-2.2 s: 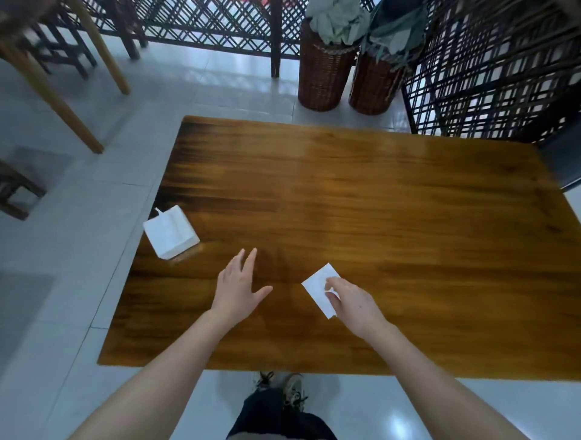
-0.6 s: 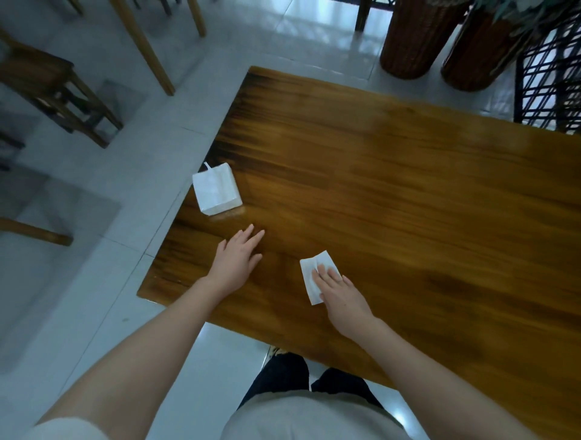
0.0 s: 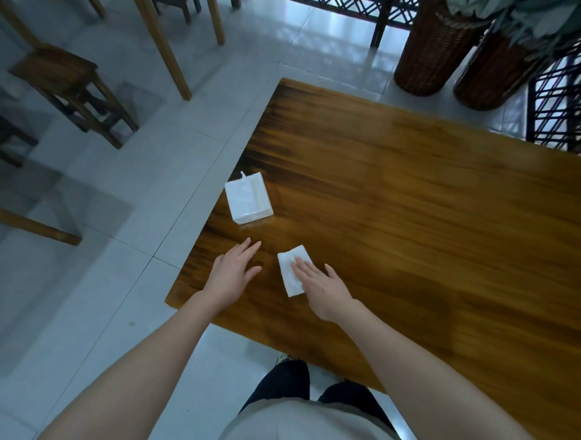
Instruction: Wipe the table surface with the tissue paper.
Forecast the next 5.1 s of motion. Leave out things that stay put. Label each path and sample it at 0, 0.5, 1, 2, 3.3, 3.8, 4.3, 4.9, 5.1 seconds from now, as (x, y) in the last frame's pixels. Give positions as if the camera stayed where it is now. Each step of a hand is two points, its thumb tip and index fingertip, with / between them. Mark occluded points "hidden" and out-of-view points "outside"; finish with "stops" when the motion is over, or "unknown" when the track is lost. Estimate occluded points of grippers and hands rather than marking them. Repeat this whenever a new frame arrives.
white tissue paper: (294, 269) (399, 269) (422, 275) (511, 285) outside outside outside outside outside
left hand: (262, 264)/(258, 237) (305, 261)/(309, 234) (361, 263)/(368, 239) (445, 285)/(449, 259) (546, 370)/(543, 333) (552, 364)/(553, 328) outside outside outside
right hand: (311, 285)/(295, 255) (397, 290)/(401, 259) (419, 296)/(430, 267) (507, 303)/(512, 264) outside outside outside outside outside

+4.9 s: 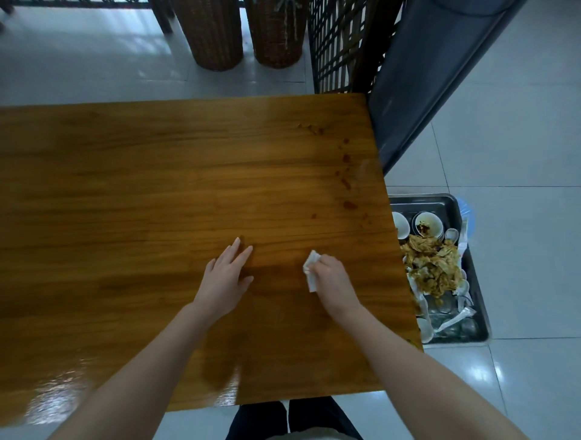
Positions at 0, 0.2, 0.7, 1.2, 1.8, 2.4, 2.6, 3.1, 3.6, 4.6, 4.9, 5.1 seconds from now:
white tissue paper: (312, 269) (302, 273) (372, 239) (337, 224) (333, 210) (367, 199) (338, 196) (361, 179) (329, 176) (327, 162) (325, 146) (313, 124)
left hand: (251, 273)/(247, 240) (260, 266)/(257, 232) (270, 249)/(267, 210) (274, 238)/(272, 193) (275, 230)/(281, 187) stops
right hand: (310, 277)/(307, 269) (304, 288)/(299, 276) (376, 240)/(368, 242) (339, 227)/(332, 225) (331, 210)/(326, 210) (371, 195)/(365, 196) (337, 199)/(333, 194) (360, 182)/(356, 176) (328, 179)/(326, 171) (332, 165)/(327, 165) (328, 149)/(324, 150) (317, 121)/(314, 123)

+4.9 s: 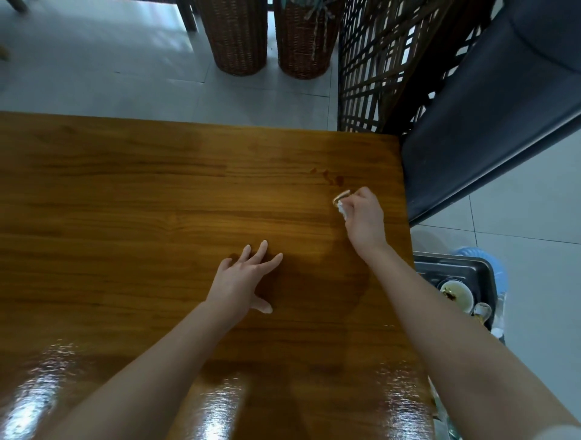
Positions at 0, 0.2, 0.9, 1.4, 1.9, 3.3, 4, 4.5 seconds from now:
white tissue paper: (341, 201) (330, 170) (311, 165) (301, 210) (301, 210) (314, 146) (303, 157) (348, 149)
right hand: (345, 205)/(340, 206) (335, 168)/(331, 169) (315, 165)/(312, 164) (304, 214)/(298, 212) (307, 216)/(294, 203) (315, 144)/(319, 141) (308, 162)/(304, 162) (350, 155)/(350, 150)

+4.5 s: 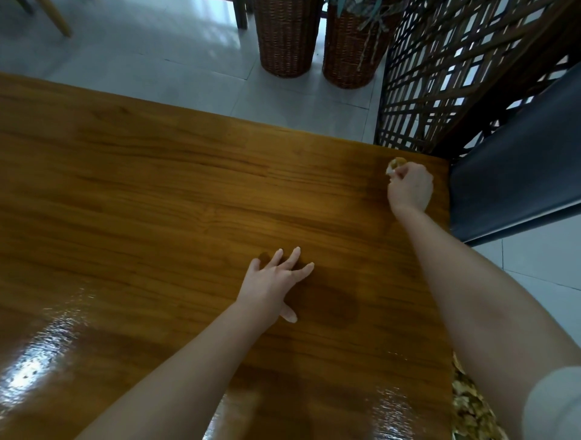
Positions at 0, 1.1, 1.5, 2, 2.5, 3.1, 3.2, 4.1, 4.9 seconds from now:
white tissue paper: (395, 168) (422, 197) (376, 225) (361, 355) (377, 402) outside outside hidden hidden
left hand: (290, 316)/(312, 259) (290, 314)/(312, 258) (289, 314)/(311, 258) (291, 312)/(311, 260) (287, 389)/(300, 345) outside/(331, 423) outside/(352, 432) outside outside
right hand: (396, 174)/(396, 169) (425, 207)/(416, 202) (379, 235)/(371, 237) (362, 371)/(355, 367) (377, 418)/(370, 409) outside outside outside outside

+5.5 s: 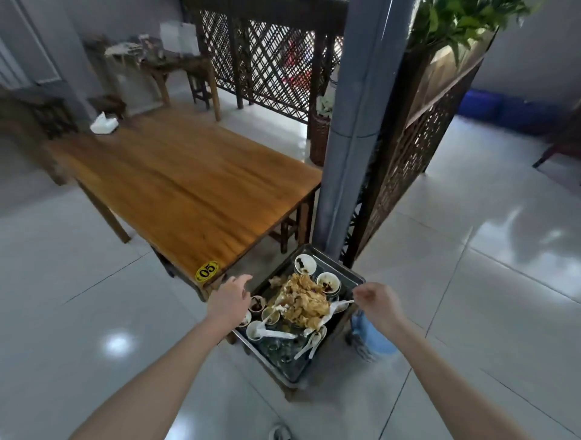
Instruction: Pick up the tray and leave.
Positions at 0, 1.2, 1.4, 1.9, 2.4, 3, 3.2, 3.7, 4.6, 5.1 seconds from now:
metal tray loaded with dirty dishes and used tissues: (296, 310) (296, 310) (296, 310) (296, 310) (296, 310) (296, 310) (302, 303) (303, 304) (304, 308) (310, 306)
left hand: (247, 289)/(251, 274) (251, 274)/(244, 266) (255, 276)/(248, 269) (254, 296)/(251, 290) (260, 328)/(251, 321) (254, 349)/(237, 346) (253, 349)/(238, 344) (260, 350)/(243, 338) (255, 348)/(239, 339) (253, 345)/(234, 335)
right hand: (355, 297)/(349, 298) (324, 219)/(319, 222) (323, 225)/(321, 228) (326, 238)/(322, 240) (331, 266)/(328, 264) (336, 267)/(329, 257) (335, 269)/(327, 255) (330, 268)/(324, 254) (331, 268)/(326, 256) (340, 259)/(333, 245)

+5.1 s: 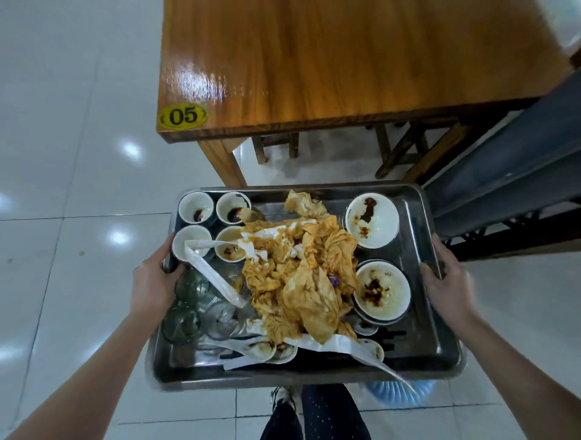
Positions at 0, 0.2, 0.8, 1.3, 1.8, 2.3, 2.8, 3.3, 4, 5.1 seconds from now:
metal tray loaded with dirty dishes and used tissues: (302, 283) (298, 296) (340, 316) outside hidden hidden hidden hidden hidden hidden
left hand: (188, 261)/(176, 230) (159, 269)/(150, 229) (34, 240)/(46, 161) (343, 112)/outside unknown
right hand: (420, 264)/(433, 234) (440, 276)/(454, 241) outside unknown

